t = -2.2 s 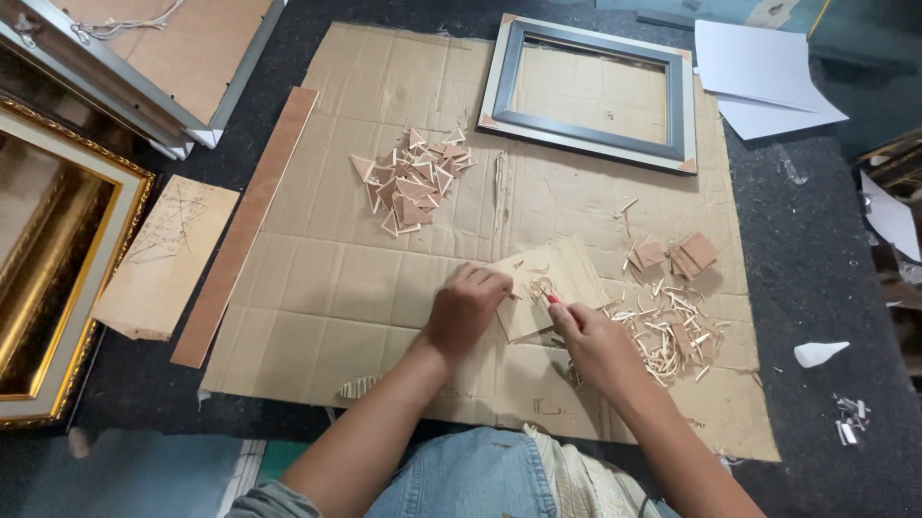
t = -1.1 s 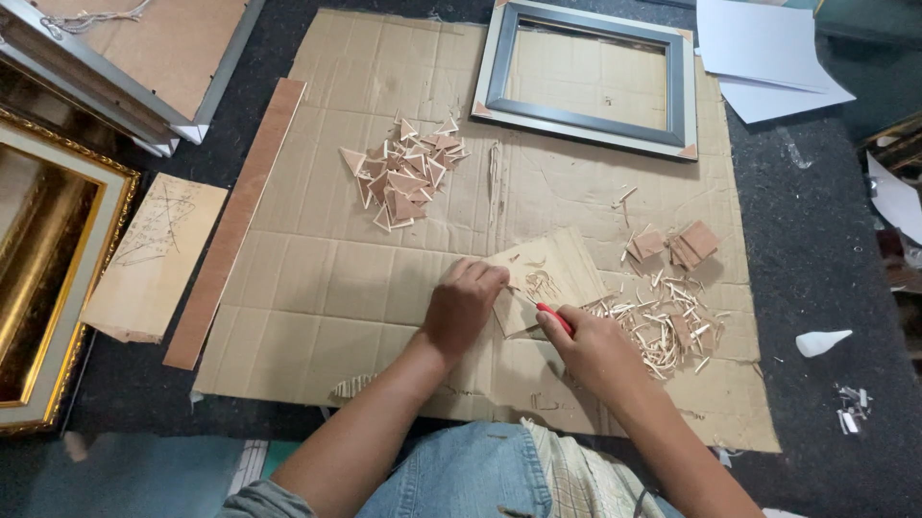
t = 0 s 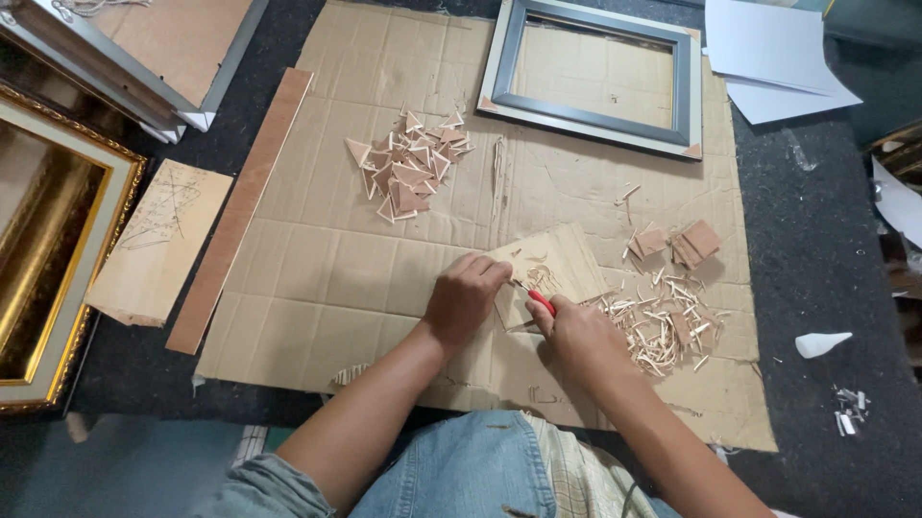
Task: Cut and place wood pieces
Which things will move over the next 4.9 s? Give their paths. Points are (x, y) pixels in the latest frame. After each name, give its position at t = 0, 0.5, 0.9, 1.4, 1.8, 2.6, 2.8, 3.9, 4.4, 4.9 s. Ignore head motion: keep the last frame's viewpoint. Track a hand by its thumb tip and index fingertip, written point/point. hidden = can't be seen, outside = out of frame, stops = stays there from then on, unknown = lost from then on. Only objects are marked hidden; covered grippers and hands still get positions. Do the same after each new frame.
left hand: (505, 276)/(507, 271) (508, 273)/(504, 271) (508, 273)/(505, 271) (503, 271)/(502, 269) (506, 282)/(506, 282) (497, 277)/(490, 289) (497, 277)/(489, 290) (499, 279)/(490, 289) (501, 280)/(500, 279) (503, 281)/(506, 277)
right hand: (529, 303)/(547, 327) (537, 303)/(556, 327) (524, 288)/(544, 313) (546, 302)/(561, 333) (552, 292)/(559, 336) (537, 313)/(554, 333) (537, 312)/(554, 332) (529, 312)/(553, 332) (529, 303)/(547, 330) (536, 303)/(553, 329)

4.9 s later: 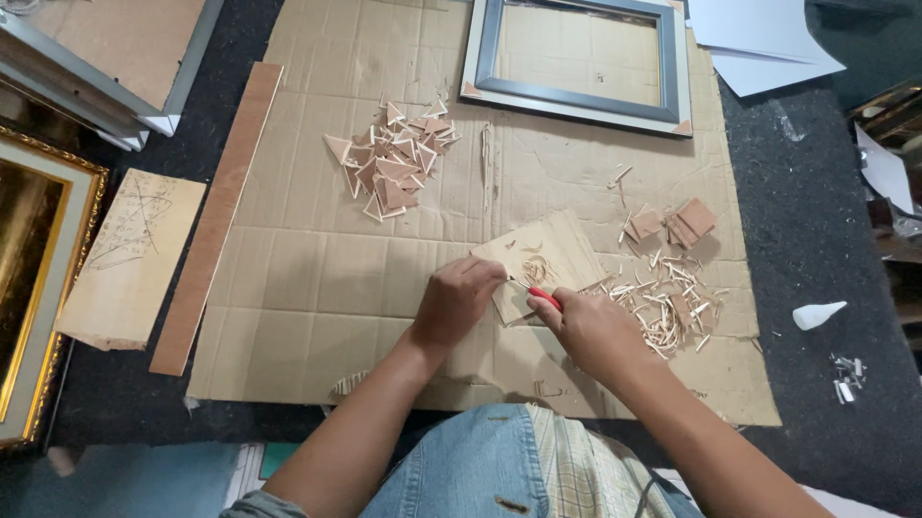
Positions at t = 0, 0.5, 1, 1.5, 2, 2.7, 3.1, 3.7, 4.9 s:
red utility knife: (540, 295) (535, 288) (538, 292) (528, 284) (549, 275) (528, 281) (522, 282) (545, 295) (529, 292)
small brown wood triangle: (509, 278) (509, 276) (508, 277) (507, 279) (504, 275) (493, 272) (489, 275) (503, 271) (500, 272)
left hand: (502, 275)/(505, 272) (504, 276)/(508, 272) (501, 275)/(504, 271) (502, 278)/(505, 275) (498, 276)/(492, 284) stops
right hand: (538, 297)/(557, 322) (523, 288)/(534, 333) (531, 297)/(554, 317) (521, 288)/(536, 307) (549, 283)/(544, 317) (520, 284)/(535, 307) (515, 290)/(529, 311) (534, 298)/(550, 318) (525, 303)/(552, 308)

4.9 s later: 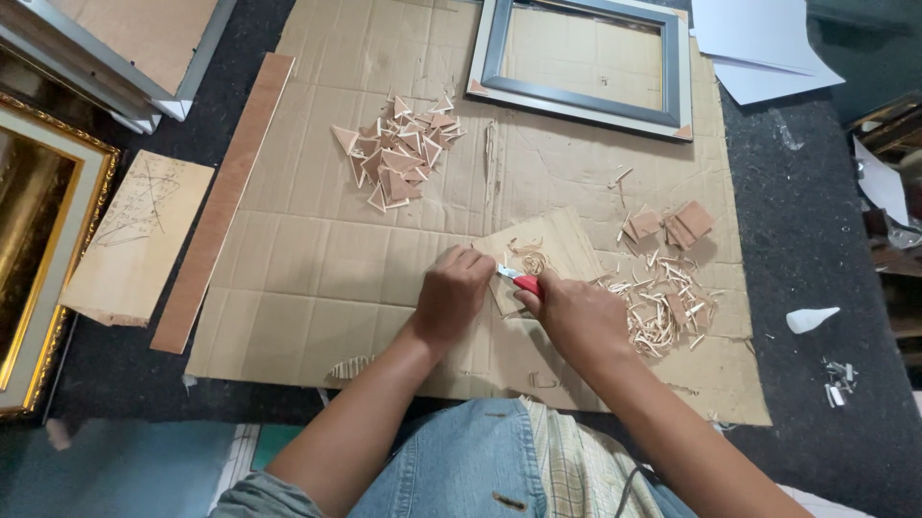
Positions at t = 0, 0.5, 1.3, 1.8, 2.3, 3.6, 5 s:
red utility knife: (526, 283) (526, 281) (527, 276) (524, 264) (577, 273) (621, 262) (617, 323)
small brown wood triangle: (498, 265) (497, 266) (500, 264) (502, 264) (526, 271) (455, 277) hidden
left hand: (491, 267)/(484, 273) (492, 266)/(487, 272) (493, 267)/(487, 272) (495, 267)/(491, 271) (517, 275)/(509, 285) (447, 294)/(433, 301) (477, 258)/(501, 229)
right hand: (521, 294)/(548, 301) (518, 284)/(539, 301) (527, 287)/(552, 292) (508, 272)/(530, 289) (549, 282)/(557, 310) (605, 277)/(599, 292) (595, 324)/(582, 333)

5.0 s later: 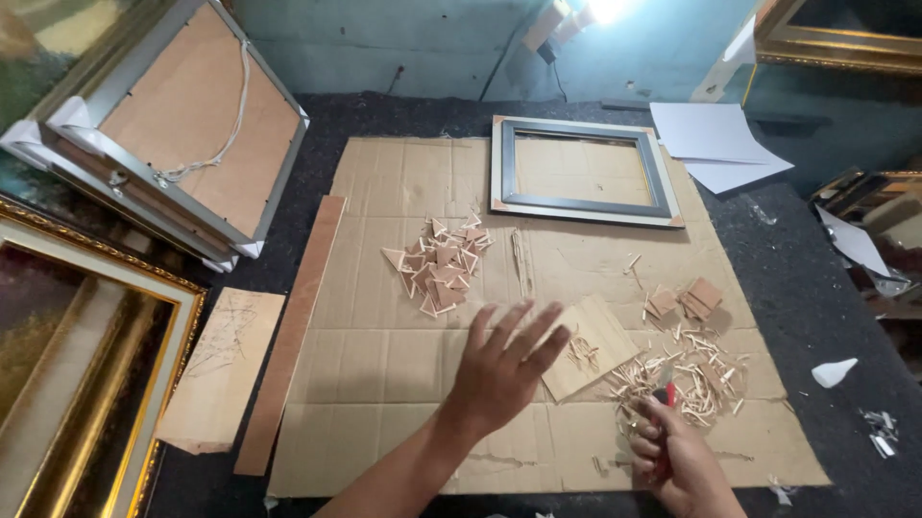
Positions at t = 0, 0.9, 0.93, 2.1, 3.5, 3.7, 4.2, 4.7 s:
red utility knife: (666, 393) (777, 342) (777, 334) (686, 313) (586, 324) (581, 324) stops
brown wood square, trimmed to a triangle: (661, 301) (661, 301) (661, 301) (640, 328) (564, 323) stops
left hand: (539, 349)/(567, 325) (650, 344)/(654, 318) (640, 348)/(635, 317) (545, 332)/(532, 294) (566, 338)/(558, 332) stops
right hand: (646, 397)/(635, 407) (748, 353)/(741, 358) (746, 347)/(746, 344) (665, 332)/(661, 336) (579, 331)/(586, 346) stops

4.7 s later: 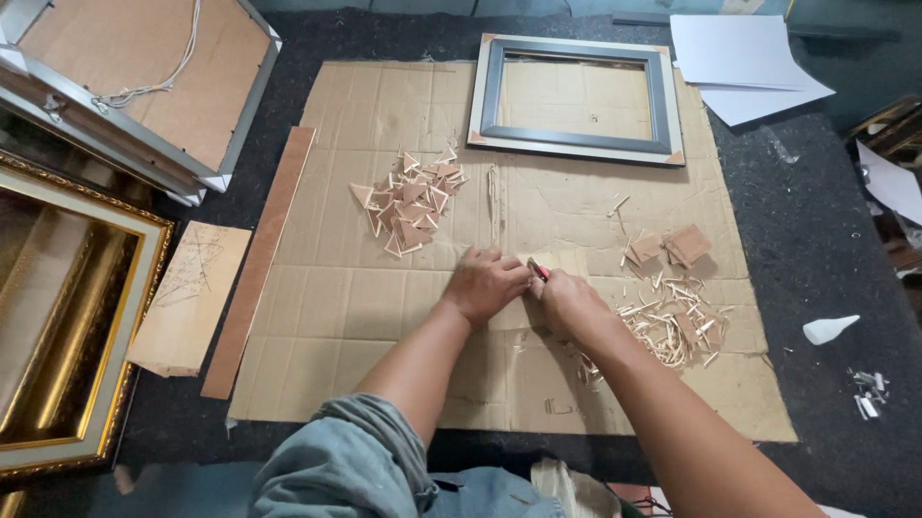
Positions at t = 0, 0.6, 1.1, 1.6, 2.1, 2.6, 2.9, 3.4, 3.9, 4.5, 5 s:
red utility knife: (540, 272) (549, 290) (565, 315) (574, 337) (597, 362) (590, 316) (563, 261) (550, 250) (548, 249) (556, 275) (573, 300)
brown wood square, trimmed to a triangle: (529, 270) (541, 278) (542, 280) (543, 281) (545, 270) (542, 266) (544, 257) (538, 251) (537, 251) (544, 258) (547, 263)
left hand: (527, 286)/(522, 278) (529, 287)/(522, 275) (530, 286)/(524, 277) (528, 290)/(525, 280) (530, 265)/(529, 255) (526, 279)/(527, 275) (527, 272)/(528, 273) (535, 260)/(527, 267) (531, 266)/(527, 263) (537, 271)/(527, 262) (534, 273)/(532, 262)
right hand: (532, 278)/(548, 290) (538, 303)/(553, 317) (549, 326)/(569, 341) (566, 351)/(582, 362) (570, 328)/(577, 355) (573, 281)/(564, 301) (554, 265)/(560, 284) (539, 253)/(550, 265) (536, 253)/(550, 265) (544, 281)/(561, 299) (561, 307)/(576, 324)

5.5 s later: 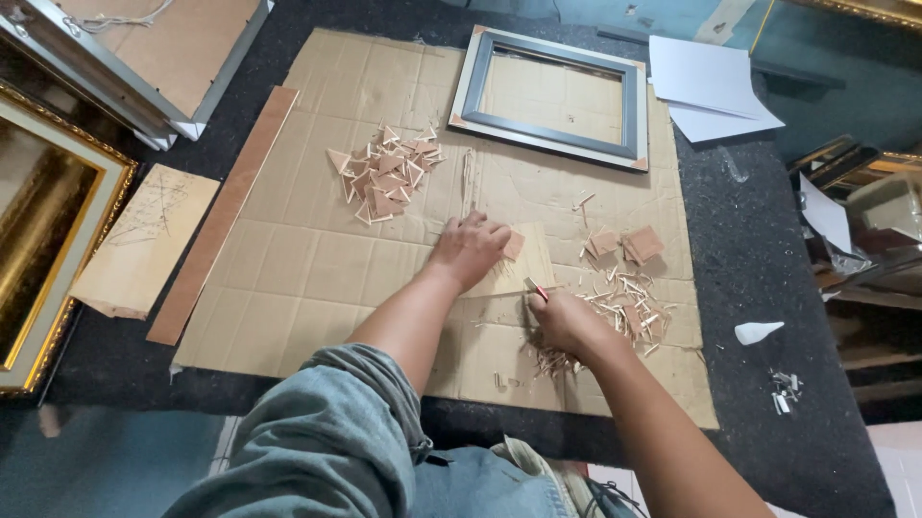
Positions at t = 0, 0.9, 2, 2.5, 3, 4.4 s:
red utility knife: (540, 294) (542, 255) (535, 258) (514, 277) (508, 280) (506, 279)
brown wood square, trimmed to a triangle: (511, 245) (510, 263) (498, 272) (478, 270) stops
left hand: (501, 250)/(501, 241) (497, 253)/(497, 237) (497, 250)/(498, 273) (472, 259)/(479, 271) stops
right hand: (531, 297)/(541, 323) (515, 266)/(523, 283) (501, 271)/(506, 268) (504, 283)/(508, 275) (506, 279)/(510, 296) (498, 278)/(506, 300)

